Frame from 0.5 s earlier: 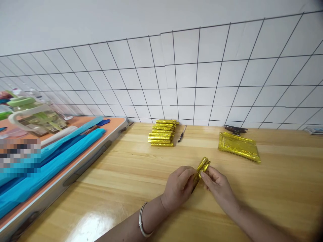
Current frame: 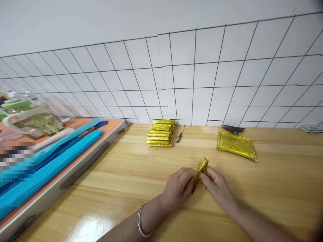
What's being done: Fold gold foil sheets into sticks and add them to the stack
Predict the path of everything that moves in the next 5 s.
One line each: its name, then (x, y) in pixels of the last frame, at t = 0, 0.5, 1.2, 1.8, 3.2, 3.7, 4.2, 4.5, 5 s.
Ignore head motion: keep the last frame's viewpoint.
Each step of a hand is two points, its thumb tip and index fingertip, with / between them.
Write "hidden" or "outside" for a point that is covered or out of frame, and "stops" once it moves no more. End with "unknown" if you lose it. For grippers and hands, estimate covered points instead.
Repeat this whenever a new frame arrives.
gold foil sheet: (200, 173) (199, 172) (198, 172) (201, 172) (199, 168) (191, 168) (186, 171) (192, 176) (194, 177)
left hand: (192, 180)/(198, 175) (193, 180)/(199, 176) (198, 182)/(195, 175) (194, 181)/(196, 176) (187, 168)/(181, 154) (185, 166)/(184, 159) (190, 176)/(189, 164) (195, 183)/(197, 167) (197, 186)/(200, 167)
right hand: (201, 174)/(200, 178) (203, 172)/(198, 174) (199, 176)/(196, 177) (206, 173)/(202, 162) (206, 169)/(206, 166) (200, 178)/(200, 172) (203, 182)/(200, 172) (205, 184)/(197, 176) (204, 182)/(197, 177)

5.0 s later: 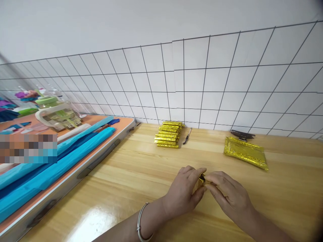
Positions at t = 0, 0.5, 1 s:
left hand: (204, 189)/(207, 171) (205, 190)/(210, 175) (211, 191)/(209, 185)
right hand: (211, 186)/(205, 180) (210, 187)/(207, 184) (210, 186)/(212, 193)

